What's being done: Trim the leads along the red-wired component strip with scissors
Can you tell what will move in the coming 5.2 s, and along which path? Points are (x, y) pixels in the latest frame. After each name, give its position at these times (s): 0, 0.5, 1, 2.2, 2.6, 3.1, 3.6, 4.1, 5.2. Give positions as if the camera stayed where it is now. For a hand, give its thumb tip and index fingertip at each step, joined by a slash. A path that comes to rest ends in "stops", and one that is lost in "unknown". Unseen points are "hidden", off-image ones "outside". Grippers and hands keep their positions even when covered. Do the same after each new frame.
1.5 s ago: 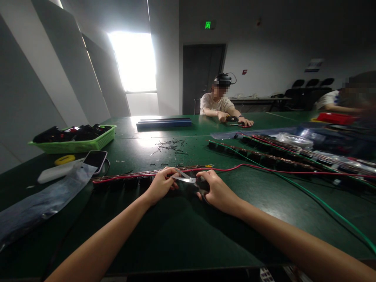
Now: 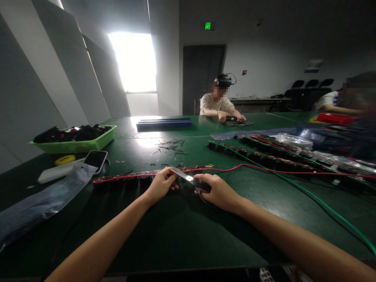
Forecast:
black-handled metal scissors: (192, 180) (192, 180) (192, 180) (192, 180) (193, 180) (201, 170) (195, 176) (194, 178) (193, 182)
right hand: (198, 192)/(192, 180) (198, 191)/(192, 180) (198, 192)/(192, 180) (197, 192)/(193, 180) (197, 191)/(194, 180) (201, 178)/(201, 171) (202, 187)/(195, 178) (193, 198)/(197, 178) (194, 200)/(198, 183)

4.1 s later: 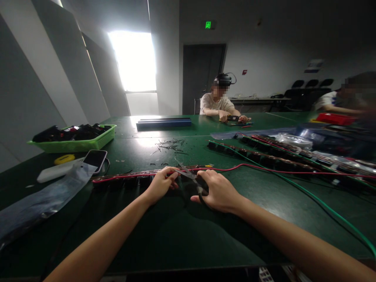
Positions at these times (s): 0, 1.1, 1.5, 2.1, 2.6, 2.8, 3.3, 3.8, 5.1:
right hand: (194, 198)/(197, 177) (194, 199)/(198, 182) (194, 200)/(198, 183) (194, 200)/(198, 182) (193, 201)/(198, 183) (194, 203)/(198, 184) (194, 188)/(200, 179) (193, 195)/(199, 181) (191, 198)/(196, 180)

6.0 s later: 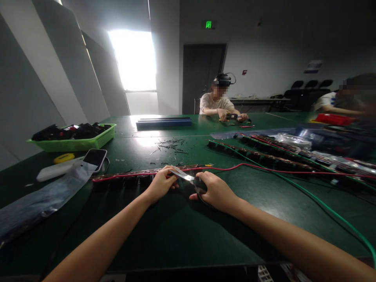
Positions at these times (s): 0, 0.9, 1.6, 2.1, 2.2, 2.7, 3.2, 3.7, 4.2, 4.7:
right hand: (191, 198)/(195, 179) (191, 198)/(195, 179) (191, 196)/(197, 181) (198, 185)/(196, 176) (198, 185)/(195, 175) (194, 191)/(197, 175) (193, 194)/(195, 179) stops

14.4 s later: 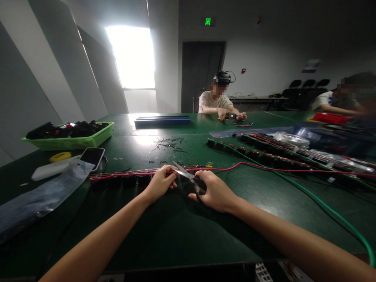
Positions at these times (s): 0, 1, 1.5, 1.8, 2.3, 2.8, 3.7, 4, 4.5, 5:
right hand: (192, 196)/(194, 179) (189, 197)/(193, 178) (188, 197)/(193, 178) (188, 197)/(193, 178) (189, 189)/(195, 177) (194, 187)/(193, 179) (196, 185)/(195, 173) (195, 190)/(195, 175) (196, 194)/(194, 177) (197, 194)/(195, 178)

